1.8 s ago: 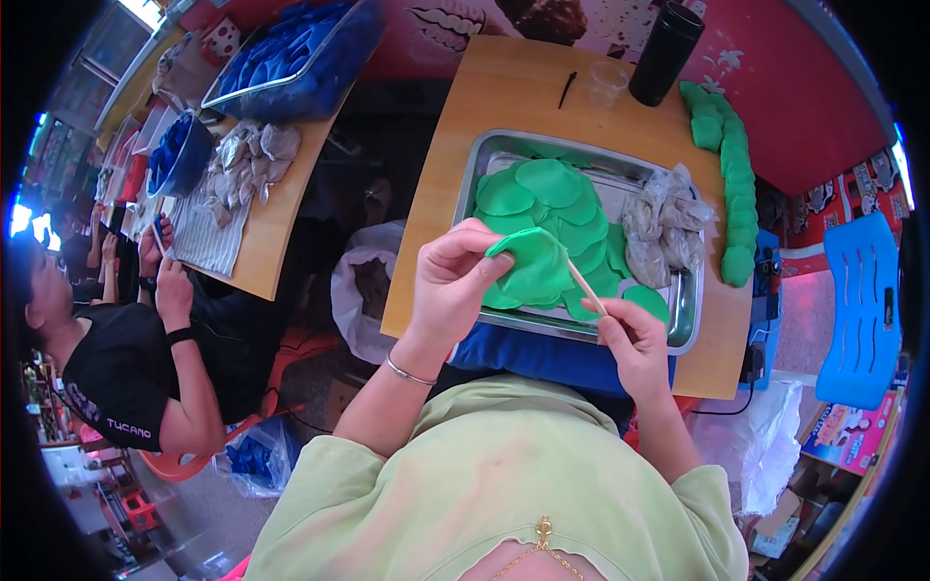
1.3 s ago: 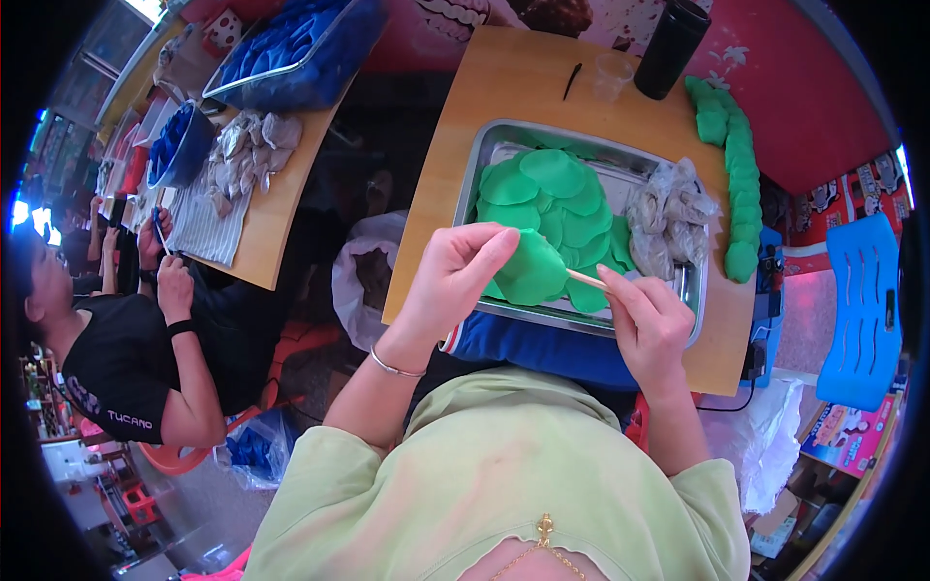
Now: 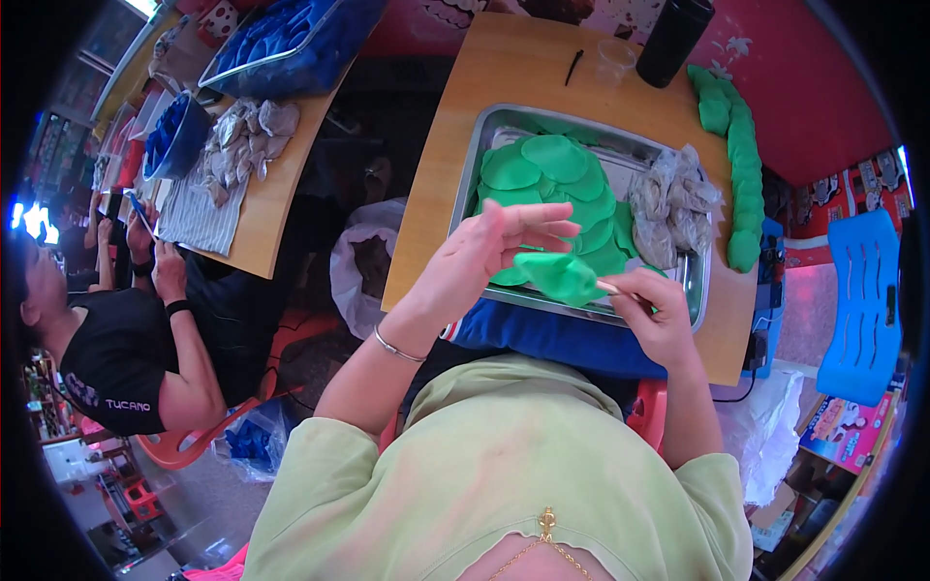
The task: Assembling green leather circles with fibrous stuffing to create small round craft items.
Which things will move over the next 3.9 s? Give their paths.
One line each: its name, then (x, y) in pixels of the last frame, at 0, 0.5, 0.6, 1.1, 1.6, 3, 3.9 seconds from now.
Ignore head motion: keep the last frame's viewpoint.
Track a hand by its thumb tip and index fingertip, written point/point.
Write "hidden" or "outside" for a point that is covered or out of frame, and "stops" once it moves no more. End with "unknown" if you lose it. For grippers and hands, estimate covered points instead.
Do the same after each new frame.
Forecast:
round green fabric pouch: (559, 277) (571, 273) (578, 274) (573, 266) (573, 271) (572, 286) (572, 274)
thin wooden stick: (613, 289) (610, 294) (613, 301) (609, 301) (605, 308) stops
left hand: (534, 217)/(568, 225) (557, 272)/(562, 247) (556, 276)/(561, 250) (547, 256)/(560, 238) (545, 257)/(560, 241) (552, 264)/(566, 245) (560, 256)/(576, 229)
right hand: (617, 295)/(605, 279) (609, 298)/(598, 282) (609, 304)/(598, 288) (610, 307)/(597, 293) (609, 305)/(596, 288) (608, 310)/(590, 295) (602, 312)/(577, 306)

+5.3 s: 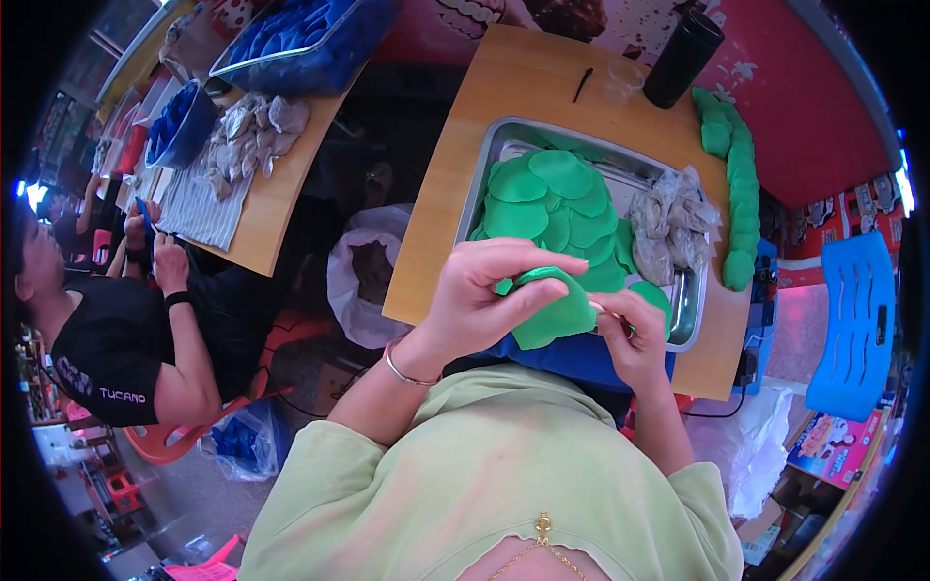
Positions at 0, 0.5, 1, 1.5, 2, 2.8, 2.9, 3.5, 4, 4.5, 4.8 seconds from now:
round green fabric pouch: (554, 306) (543, 311) (554, 303) (559, 285) (562, 281) (559, 298) (559, 296) (526, 269) (533, 251) (543, 259) (546, 256)
thin wooden stick: (599, 309) (591, 317) (595, 332) (593, 314) (599, 311) (594, 324) (595, 326) (604, 305) (611, 270) (625, 274) (631, 271)
left hand: (566, 285)/(578, 263) (568, 302)/(582, 297) (553, 282)/(575, 259) (541, 266)/(558, 247) (532, 259)/(548, 254) (550, 290)/(565, 266) (548, 289)/(560, 269) (498, 245)/(515, 252) (515, 214)/(527, 210) (530, 220)/(543, 218) (532, 218)/(545, 210)
right hand: (601, 312)/(590, 296) (597, 322)/(583, 312) (595, 330)/(572, 326) (599, 317)/(581, 305) (606, 311)/(588, 302) (603, 325)/(584, 319) (604, 328)/(583, 324) (613, 326)/(594, 314) (650, 286)/(646, 268) (587, 284)/(584, 272) (581, 285)/(582, 269)

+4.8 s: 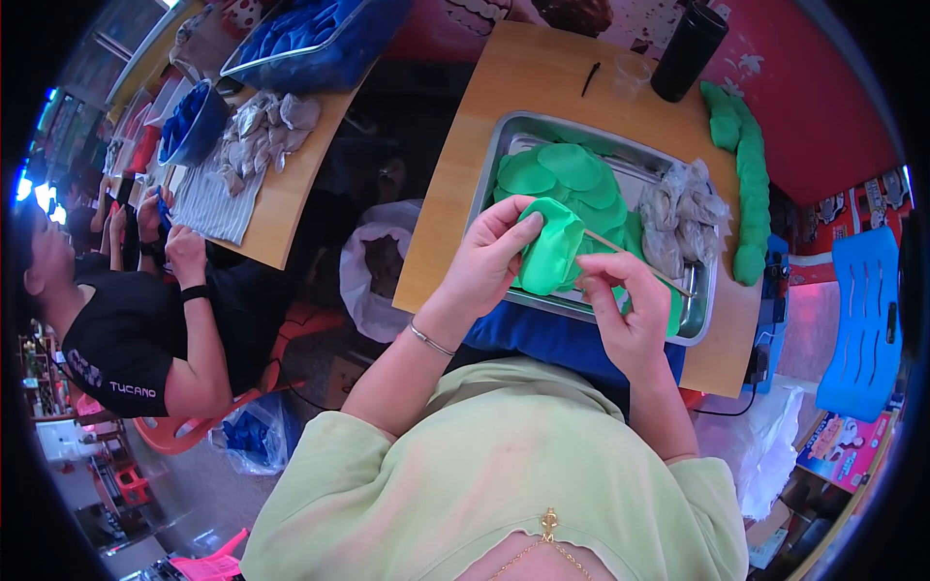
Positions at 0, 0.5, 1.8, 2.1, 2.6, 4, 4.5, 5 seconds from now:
small clear bag of fibrous stuffing: hidden hidden hidden hidden (690, 215) (661, 234) (649, 286) (636, 290)
left hand: (537, 210)/(551, 203) (614, 251)/(620, 231) (665, 433)/(673, 430) (664, 433)/(669, 427) (631, 336)/(642, 316) (651, 314)/(644, 246) (606, 246)/(651, 254) (634, 281)/(647, 263)
right hand: (587, 276)/(587, 260) (624, 240)/(618, 223) (555, 261)/(553, 254) (602, 233)/(609, 222) (688, 206)/(692, 199) (643, 226)/(653, 207) (654, 231)/(661, 222) (668, 254)/(680, 243)

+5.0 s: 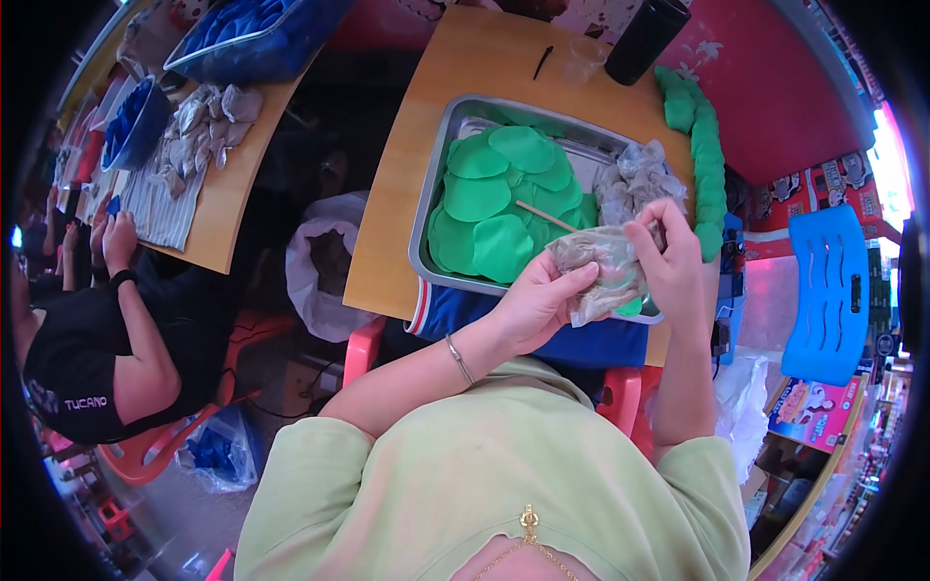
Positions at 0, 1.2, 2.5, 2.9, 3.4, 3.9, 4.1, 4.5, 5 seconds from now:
round green fabric pouch: (503, 247) (520, 245) (520, 248) (520, 242) (523, 234) (528, 240) stops
small clear bag of fibrous stuffing: (599, 270) (573, 264) (549, 269) (544, 273) (542, 271) (545, 269) (544, 259) stops
left hand: (597, 261)/(609, 242) (530, 253)/(514, 242) (528, 252)/(524, 251) (525, 252)/(518, 246) (532, 260)/(528, 252) (532, 258)/(525, 247) (524, 244)/(518, 236) (521, 243)/(520, 235) (528, 252)/(524, 242)
right hand: (631, 232)/(642, 221) (586, 271)/(582, 244) (559, 271)/(552, 252) (540, 266)/(539, 247) (541, 250)/(543, 236) (541, 247)/(550, 237) (538, 262)/(544, 236) (539, 249)/(551, 233) (538, 259)/(547, 233)

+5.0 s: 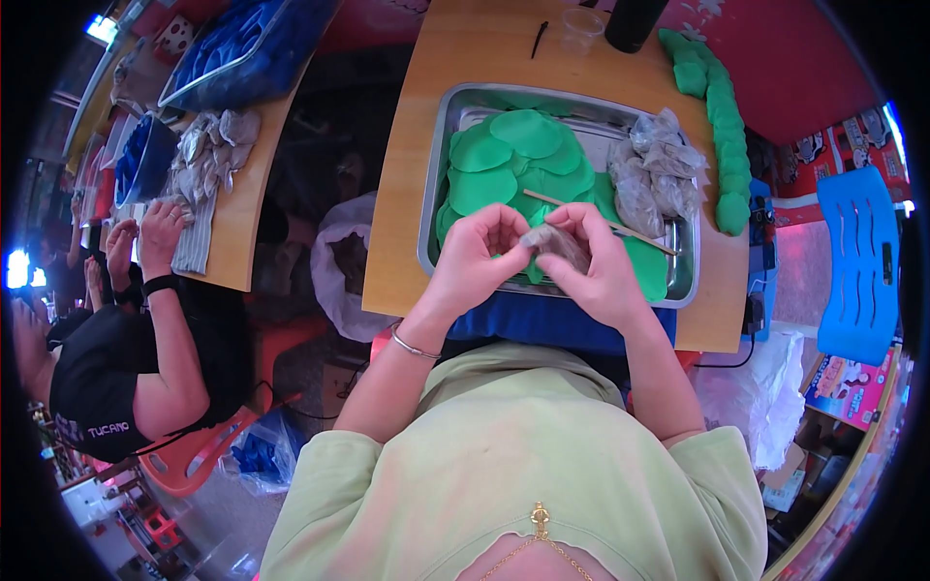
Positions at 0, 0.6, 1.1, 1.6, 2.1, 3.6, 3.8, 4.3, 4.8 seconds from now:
round green fabric pouch: (533, 235) (545, 222) (547, 221) (547, 220) (545, 217) (548, 260) (541, 257) (556, 261) (564, 285)
small clear bag of fibrous stuffing: (555, 245) (564, 233) (566, 241) (572, 240) (578, 240) (575, 261) (589, 254) (598, 246) (603, 255)
left hand: (539, 244)/(534, 234) (550, 234)/(545, 227) (550, 242)/(542, 232) (543, 233)/(538, 227) (545, 233)/(539, 226) (537, 224)/(551, 220) (565, 270)/(558, 233) (551, 239)/(555, 218) (559, 261)/(556, 249)
right hand: (550, 251)/(557, 222) (559, 228)/(576, 207) (560, 236)/(576, 217) (559, 239)/(569, 225) (560, 233)/(572, 228) (585, 256)/(585, 250) (587, 255)/(589, 236) (600, 257)/(585, 227) (601, 261)/(598, 242)

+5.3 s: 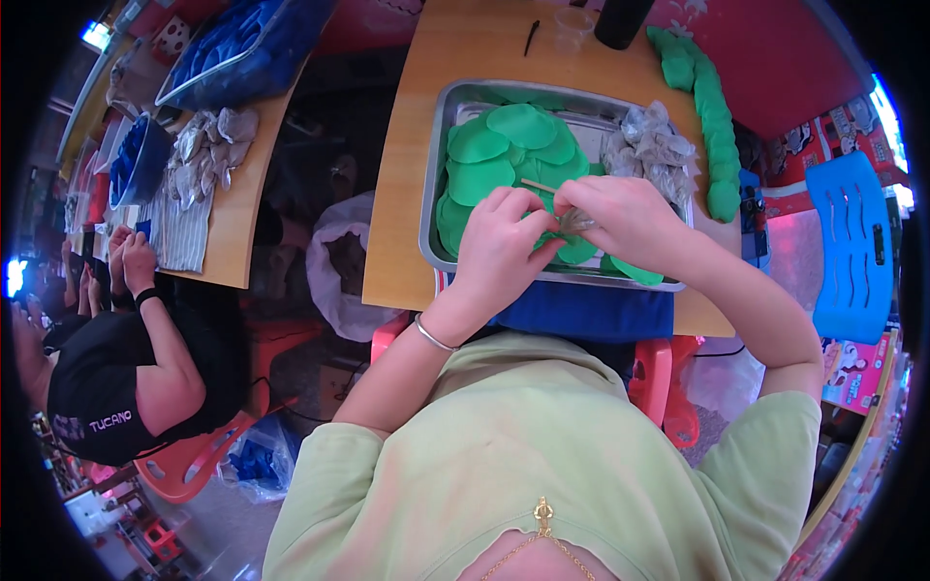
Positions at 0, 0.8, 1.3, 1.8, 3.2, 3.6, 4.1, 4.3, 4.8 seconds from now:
small clear bag of fibrous stuffing: (577, 221) (576, 222) (579, 222) (593, 206) (597, 213) (590, 224) (588, 228) stops
left hand: (554, 239)/(555, 221) (538, 230)/(539, 221) (557, 227)/(551, 220) (539, 196)/(539, 178) (574, 237)/(567, 216) (561, 233)/(559, 221) (569, 223)/(563, 222) stops
right hand: (583, 227)/(577, 208) (590, 227)/(573, 213) (582, 224)/(579, 209) (584, 212)/(575, 194) (608, 222)/(592, 204) (590, 233)/(588, 209) (584, 234)/(590, 216) stops

